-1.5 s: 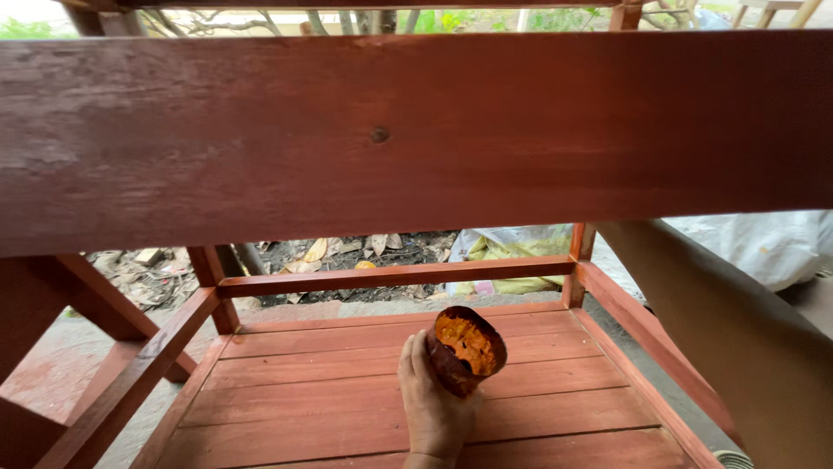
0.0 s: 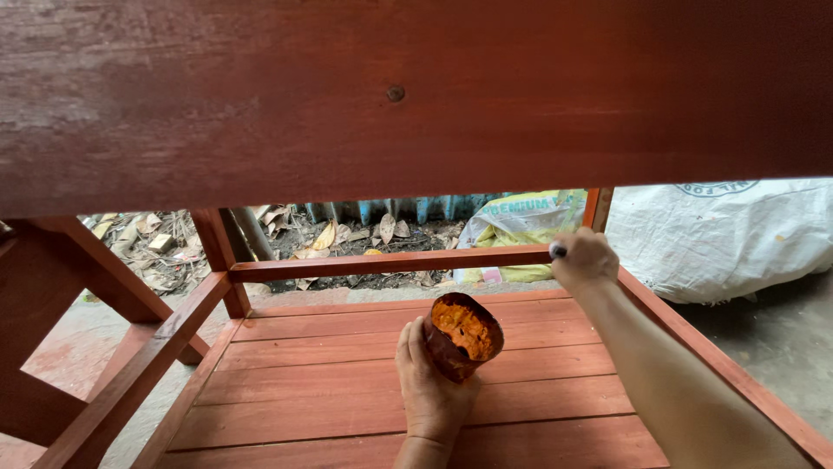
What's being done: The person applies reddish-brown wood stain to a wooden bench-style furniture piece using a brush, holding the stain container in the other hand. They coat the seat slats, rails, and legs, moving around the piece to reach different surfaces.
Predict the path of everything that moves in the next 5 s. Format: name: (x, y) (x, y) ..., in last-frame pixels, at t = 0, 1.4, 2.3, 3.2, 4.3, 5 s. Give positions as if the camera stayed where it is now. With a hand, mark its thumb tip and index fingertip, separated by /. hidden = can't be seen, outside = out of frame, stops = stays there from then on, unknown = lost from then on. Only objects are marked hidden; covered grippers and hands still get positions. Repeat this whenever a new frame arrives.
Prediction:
black and white handled brush: (558, 250) (542, 294) (534, 305) (615, 311) (607, 315) (606, 308)
left hand: (470, 370)/(417, 318) (487, 371)/(425, 314) stops
right hand: (562, 249)/(555, 246) (545, 301)/(537, 294) (542, 302)/(534, 298) (613, 299)/(616, 306) (611, 306)/(612, 314) (605, 297)/(610, 308)

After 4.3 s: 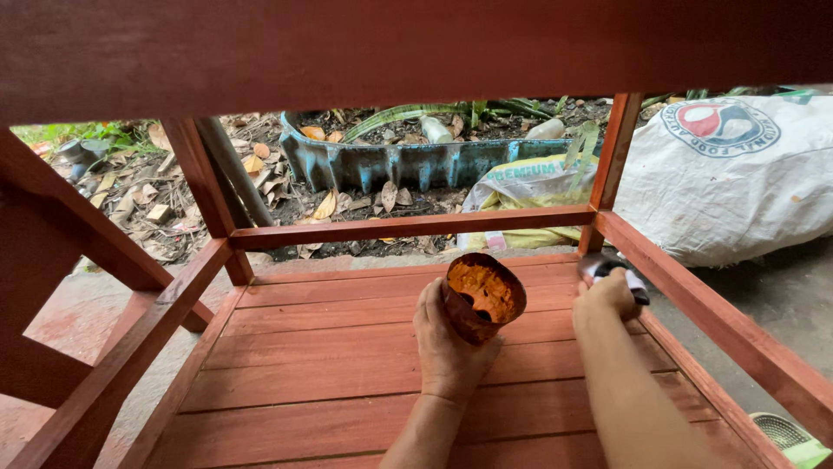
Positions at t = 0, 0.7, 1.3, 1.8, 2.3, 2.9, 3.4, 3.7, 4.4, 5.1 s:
cut plastic cup of wood stain: (482, 297) (482, 296) (475, 300) (479, 321) (473, 330) (479, 324) (490, 322) (485, 325) (498, 352) (498, 351)
black and white handled brush: (617, 275) (616, 267) (595, 245) (665, 296) (683, 370) (632, 295) (585, 249) (607, 257) (722, 393) outside
left hand: (497, 337)/(440, 280) (494, 335)/(437, 279) (491, 337)/(431, 282) (492, 365)/(429, 297) (490, 377)/(424, 305) (492, 370)/(428, 301) (496, 367)/(442, 300) (490, 359)/(439, 300) (507, 402)/(451, 321) (504, 400)/(445, 318)
right hand: (622, 265)/(622, 274) (616, 256)/(621, 267) (581, 245)/(590, 242) (658, 295)/(666, 298) (663, 405)/(665, 381) (633, 335)/(620, 329) (581, 274)/(574, 276) (602, 285)/(589, 280) (729, 443)/(714, 434) outside

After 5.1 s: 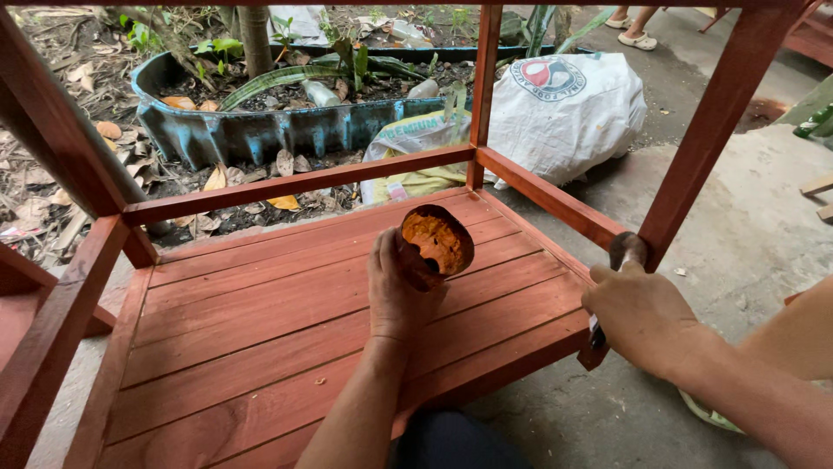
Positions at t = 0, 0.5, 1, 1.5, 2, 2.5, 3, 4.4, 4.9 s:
black and white handled brush: (617, 274) (587, 261) (564, 254) (641, 212) (584, 193) (531, 150) (504, 139) (528, 145) (571, 168)
right hand: (619, 311)/(601, 307) (561, 286)/(558, 289) (544, 282)/(543, 284) (634, 211)/(628, 210) (582, 196)/(580, 187) (532, 159)/(531, 154) (502, 144)/(501, 139) (533, 150)/(525, 144) (577, 179)/(565, 165)

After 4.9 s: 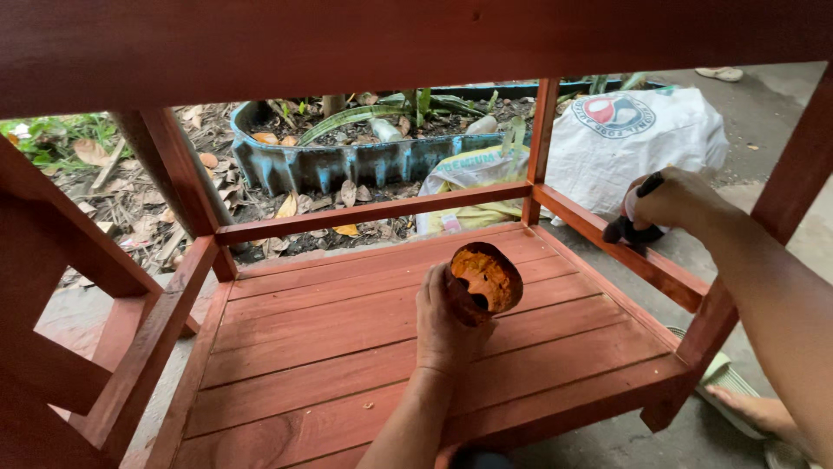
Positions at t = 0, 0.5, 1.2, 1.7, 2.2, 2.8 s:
black and white handled brush: (633, 210) (675, 218) (669, 202) (665, 215) (619, 187) (589, 174)
right hand: (639, 222)/(627, 206) (666, 222)/(685, 215) (658, 191)/(684, 177) (657, 202)/(679, 193) (615, 178)/(626, 174) (584, 156)/(591, 165)

